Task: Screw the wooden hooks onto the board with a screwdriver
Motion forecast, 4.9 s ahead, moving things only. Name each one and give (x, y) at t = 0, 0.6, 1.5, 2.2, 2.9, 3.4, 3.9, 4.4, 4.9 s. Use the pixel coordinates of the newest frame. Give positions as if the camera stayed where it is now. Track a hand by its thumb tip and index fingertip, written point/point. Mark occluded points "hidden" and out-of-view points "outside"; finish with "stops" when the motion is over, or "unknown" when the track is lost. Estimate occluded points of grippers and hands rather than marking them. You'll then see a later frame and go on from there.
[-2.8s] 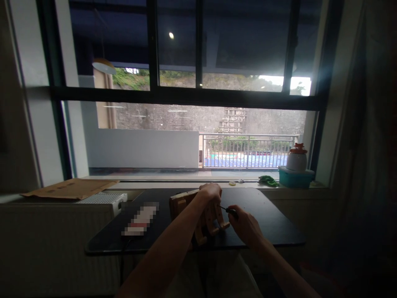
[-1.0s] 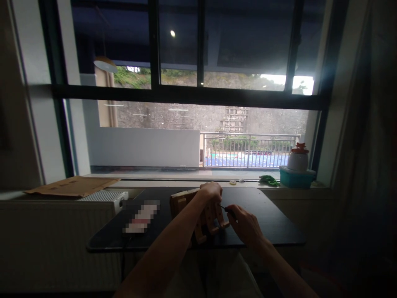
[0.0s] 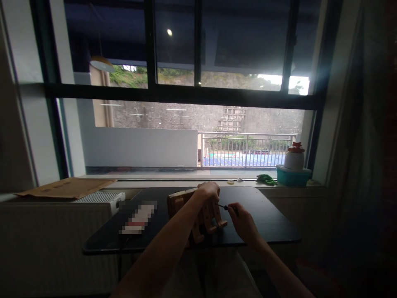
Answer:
wooden board with hooks: (201, 216) (201, 215) hidden (201, 215) (199, 216) (197, 215) (195, 217) stops

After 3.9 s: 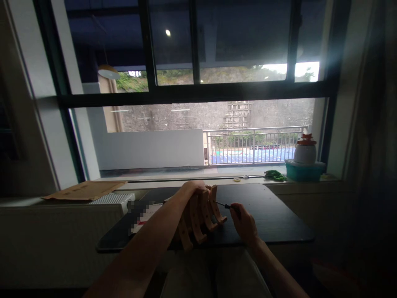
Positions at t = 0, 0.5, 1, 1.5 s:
right hand: (233, 210)/(231, 207) (231, 205)/(228, 205) (230, 209)/(225, 205) (230, 205)/(224, 202)

